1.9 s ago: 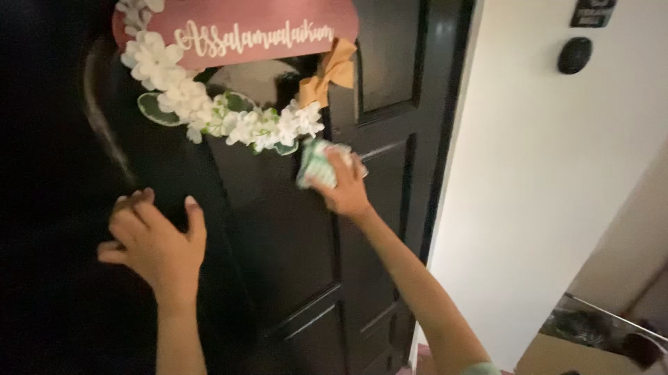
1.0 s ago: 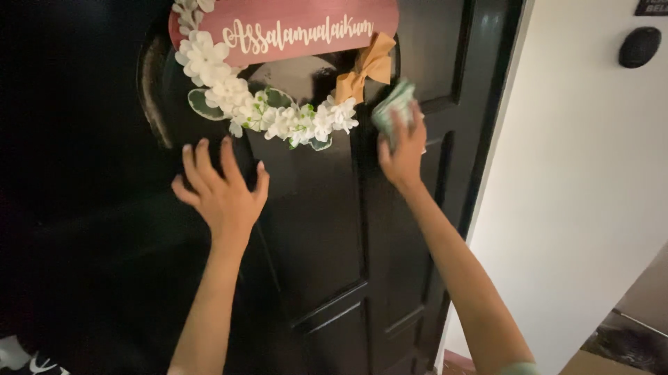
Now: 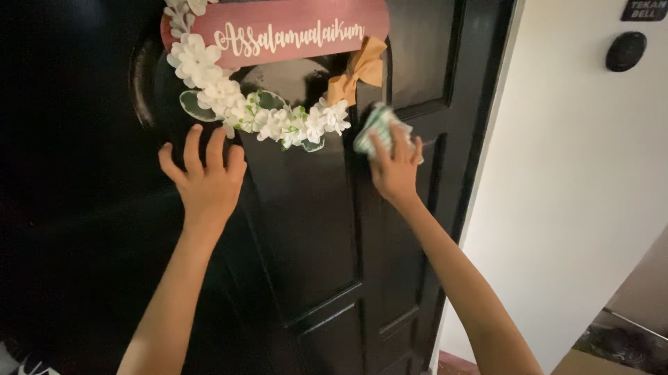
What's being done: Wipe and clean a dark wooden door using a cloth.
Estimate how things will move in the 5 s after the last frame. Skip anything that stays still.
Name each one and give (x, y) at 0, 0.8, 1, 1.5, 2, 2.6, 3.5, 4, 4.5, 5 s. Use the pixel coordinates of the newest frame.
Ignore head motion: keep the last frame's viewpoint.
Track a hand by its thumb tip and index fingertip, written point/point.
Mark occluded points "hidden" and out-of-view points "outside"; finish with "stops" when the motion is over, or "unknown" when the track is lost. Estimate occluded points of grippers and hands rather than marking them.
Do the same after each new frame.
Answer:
green and white checked cloth: (383, 133) (338, 176) (350, 151) (342, 158) (345, 168) (377, 121) (347, 149) (358, 165) (356, 195) (361, 123)
left hand: (224, 148)/(225, 156) (221, 147)/(222, 159) (222, 147)/(223, 161) (223, 150)/(222, 161) (225, 152)/(222, 163) (307, 176)/(304, 159) (314, 194)/(305, 158) (305, 184)/(302, 154) stops
right hand: (369, 159)/(367, 134) (334, 190)/(316, 184) (345, 173)/(337, 151) (337, 181)/(327, 160) (336, 187)/(326, 169) (369, 144)/(367, 119) (335, 173)/(330, 147) (350, 185)/(349, 164) (349, 212)/(345, 195) (347, 139)/(348, 121)

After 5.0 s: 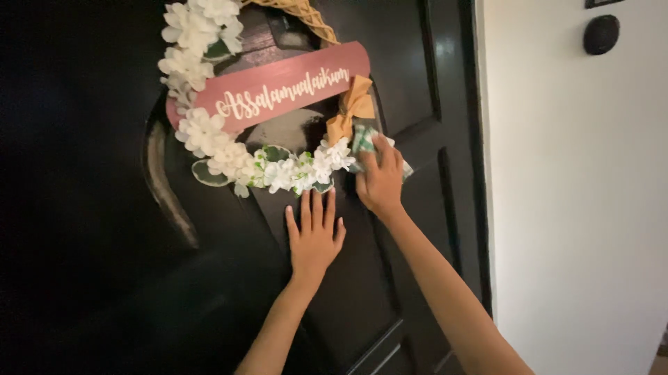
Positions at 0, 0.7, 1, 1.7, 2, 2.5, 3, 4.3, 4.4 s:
green and white checked cloth: (376, 151) (393, 158) (391, 170) (377, 185) (387, 186) (411, 303) (381, 165) (334, 297) (327, 296)
left hand: (337, 217)/(328, 189) (339, 217)/(331, 189) (339, 218)/(330, 190) (337, 219)/(329, 190) (338, 218)/(329, 190) (340, 218)/(332, 190) (339, 218)/(331, 190) (281, 273)/(279, 247) (254, 281)/(248, 253)
right hand: (366, 167)/(364, 151) (366, 174)/(382, 152) (369, 185)/(379, 155) (371, 212)/(351, 204) (368, 210)/(364, 186) (414, 325)/(394, 319) (370, 188)/(367, 157) (314, 338)/(298, 321) (294, 331)/(285, 328)

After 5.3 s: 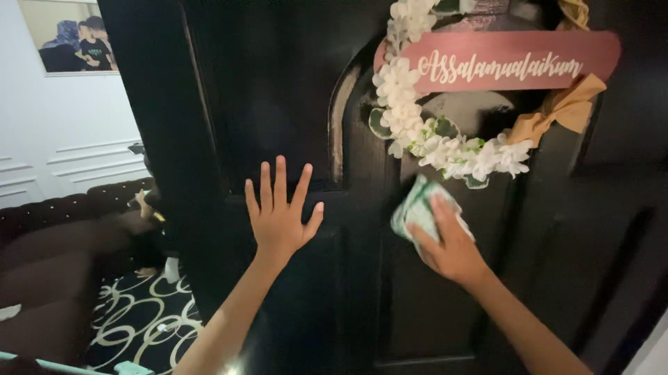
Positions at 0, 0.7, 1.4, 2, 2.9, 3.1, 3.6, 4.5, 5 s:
green and white checked cloth: (429, 214) (354, 210) (354, 192) (348, 119) (320, 157) (312, 96) (296, 120) (229, 23) (277, 153)
left hand: (317, 202)/(308, 167) (306, 188)/(302, 155) (254, 101)/(239, 59) (242, 95)/(226, 55) (232, 93)/(218, 59) (241, 95)/(226, 58) (302, 166)/(284, 137) (242, 36)/outside (301, 171)/(303, 141)
right hand: (418, 244)/(404, 230) (360, 230)/(332, 225) (348, 222)/(320, 202) (338, 141)/(312, 114) (321, 190)/(285, 166) (303, 135)/(278, 86) (318, 109)/(308, 70) (315, 182)/(317, 165) (346, 162)/(371, 125)

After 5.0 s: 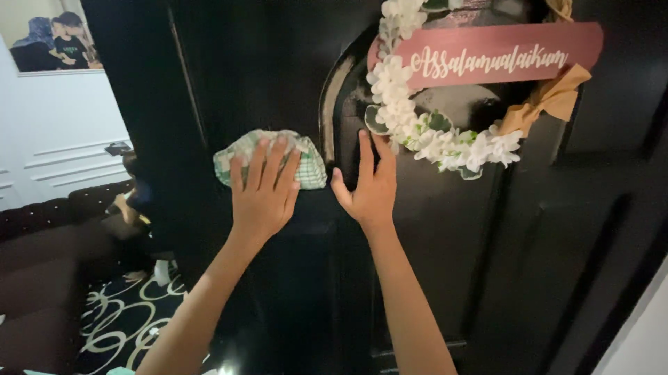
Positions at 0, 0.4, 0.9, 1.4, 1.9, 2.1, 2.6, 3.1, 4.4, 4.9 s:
green and white checked cloth: (269, 161) (256, 85) (226, 50) (238, 81) (236, 49) (235, 47) (246, 149) (229, 60) (257, 48) (328, 175)
left hand: (293, 178)/(295, 149) (284, 109)/(284, 71) (252, 72)/(248, 29) (262, 110)/(264, 74) (259, 70)/(259, 34) (259, 71)/(259, 32) (270, 169)/(270, 140) (253, 69)/(243, 32) (286, 54)/(272, 18) (322, 166)/(327, 143)
right hand: (338, 169)/(362, 133) (339, 166)/(360, 133) (335, 167)/(354, 133) (336, 170)/(347, 142) (338, 171)/(346, 146) (337, 172)/(345, 147) (337, 174)/(346, 149) (337, 171)/(345, 149) (339, 174)/(348, 151) (339, 184)/(326, 161)

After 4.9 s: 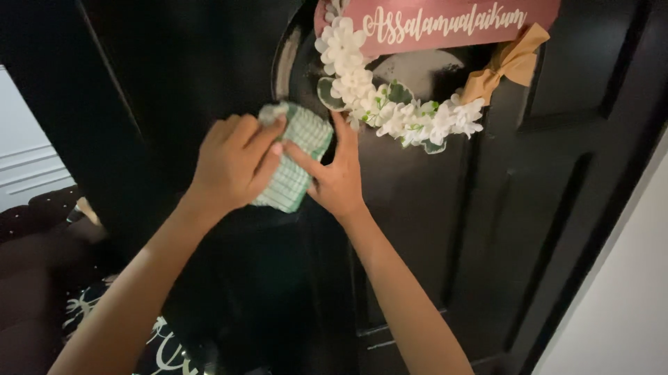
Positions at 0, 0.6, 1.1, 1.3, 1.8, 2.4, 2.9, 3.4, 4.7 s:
green and white checked cloth: (288, 156) (306, 221) (511, 161) (503, 151) (384, 233) (609, 123) (472, 176) (535, 133) (586, 98)
left hand: (280, 147)/(283, 121) (282, 157)/(271, 139) (324, 135)/(306, 88) (327, 137)/(311, 81) (326, 137)/(315, 88) (335, 144)/(324, 101) (339, 148)/(335, 109) (357, 158)/(343, 127) (429, 206)/(420, 181)
right hand: (304, 165)/(286, 141) (316, 224)/(323, 206) (496, 175)/(513, 164) (478, 163)/(511, 144) (379, 251)/(357, 242) (583, 138)/(615, 113) (450, 203)/(449, 171) (514, 165)/(503, 135) (545, 127)/(565, 90)

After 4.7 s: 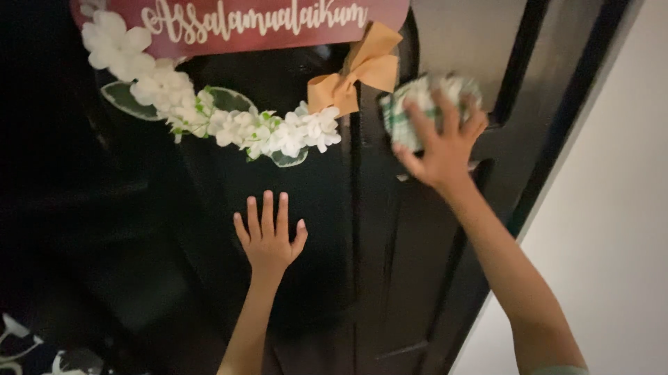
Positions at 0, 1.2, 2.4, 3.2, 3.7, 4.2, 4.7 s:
green and white checked cloth: (430, 110) (362, 166) (415, 155) (405, 188) (431, 165) outside (426, 105)
left hand: (297, 219)/(283, 194) (271, 226)/(266, 203) (292, 220)/(295, 196) (397, 228)/(405, 215) (416, 193)/(444, 175) (454, 32)/outside (431, 143)/(458, 116)
right hand: (395, 140)/(410, 101) (350, 175)/(359, 149) (412, 165)/(410, 139) (427, 171)/(426, 149) (475, 164)/(492, 138) (466, 167)/(495, 139) (476, 201)/(502, 180)

